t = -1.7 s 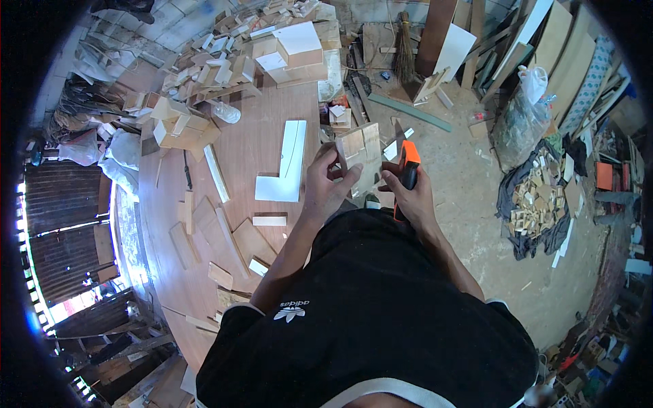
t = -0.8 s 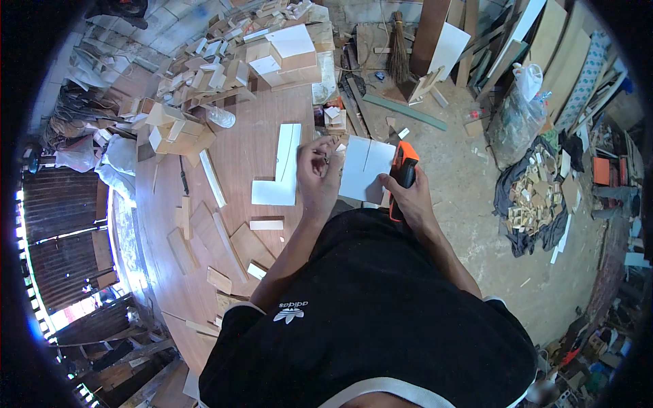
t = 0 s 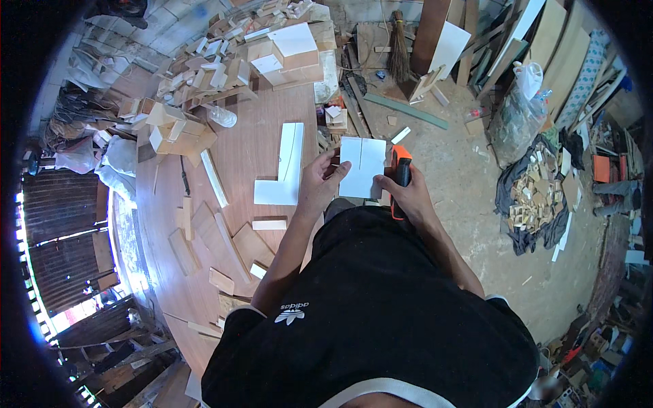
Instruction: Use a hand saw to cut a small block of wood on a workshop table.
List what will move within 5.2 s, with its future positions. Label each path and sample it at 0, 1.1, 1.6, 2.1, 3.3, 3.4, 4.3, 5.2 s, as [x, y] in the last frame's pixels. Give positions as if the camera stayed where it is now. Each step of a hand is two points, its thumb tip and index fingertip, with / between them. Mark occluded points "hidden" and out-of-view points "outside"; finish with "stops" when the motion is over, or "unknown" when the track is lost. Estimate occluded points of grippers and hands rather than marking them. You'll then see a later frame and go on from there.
small white-faced wood block: [362, 168] [358, 170] [333, 178] [322, 175] stops
hand saw with orange and black handle: [400, 170] [394, 172] [360, 173] [344, 170] [354, 176] [364, 180] [322, 207] [309, 212]
left hand: [351, 163]/[345, 151] [346, 166]/[341, 157] [323, 177]/[320, 172] [319, 192]/[311, 157] [321, 194]/[317, 161] stops
right hand: [377, 178]/[389, 172] [372, 176]/[383, 173] [341, 183]/[349, 176] [330, 179]/[336, 168] [337, 179]/[347, 175] [346, 183]/[354, 181] [311, 238]/[319, 217] [295, 249]/[301, 234]

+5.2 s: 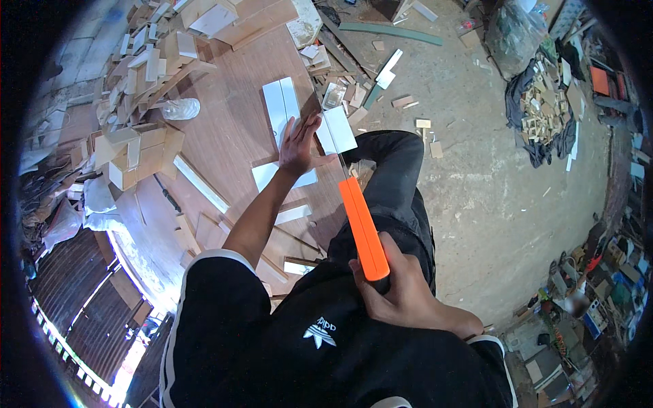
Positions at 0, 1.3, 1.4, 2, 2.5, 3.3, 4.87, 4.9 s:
hand saw with orange and black handle: [358, 214] [346, 197] [341, 192] [350, 200] [340, 193] [340, 170] [340, 155] [340, 148]
right hand: [357, 271]/[360, 249] [340, 245]/[344, 220] [338, 236]/[340, 213] [345, 250]/[357, 220] [341, 242]/[342, 214] [339, 210]/[339, 183] [337, 203]/[337, 176] [337, 189]/[337, 166]

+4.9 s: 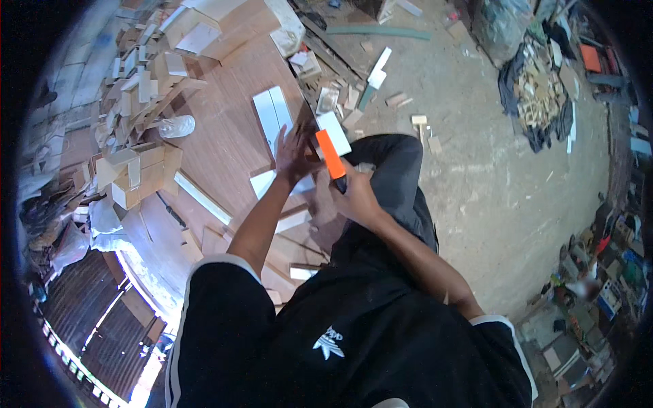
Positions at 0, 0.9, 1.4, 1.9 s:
small white-faced wood block: [333, 132] [328, 137] [325, 140] [325, 119]
hand saw with orange and black handle: [330, 154] [308, 130] [322, 198] [324, 160]
right hand: [330, 194]/[327, 172] [302, 152]/[312, 141] [323, 247]/[329, 215] [308, 198]/[317, 171]

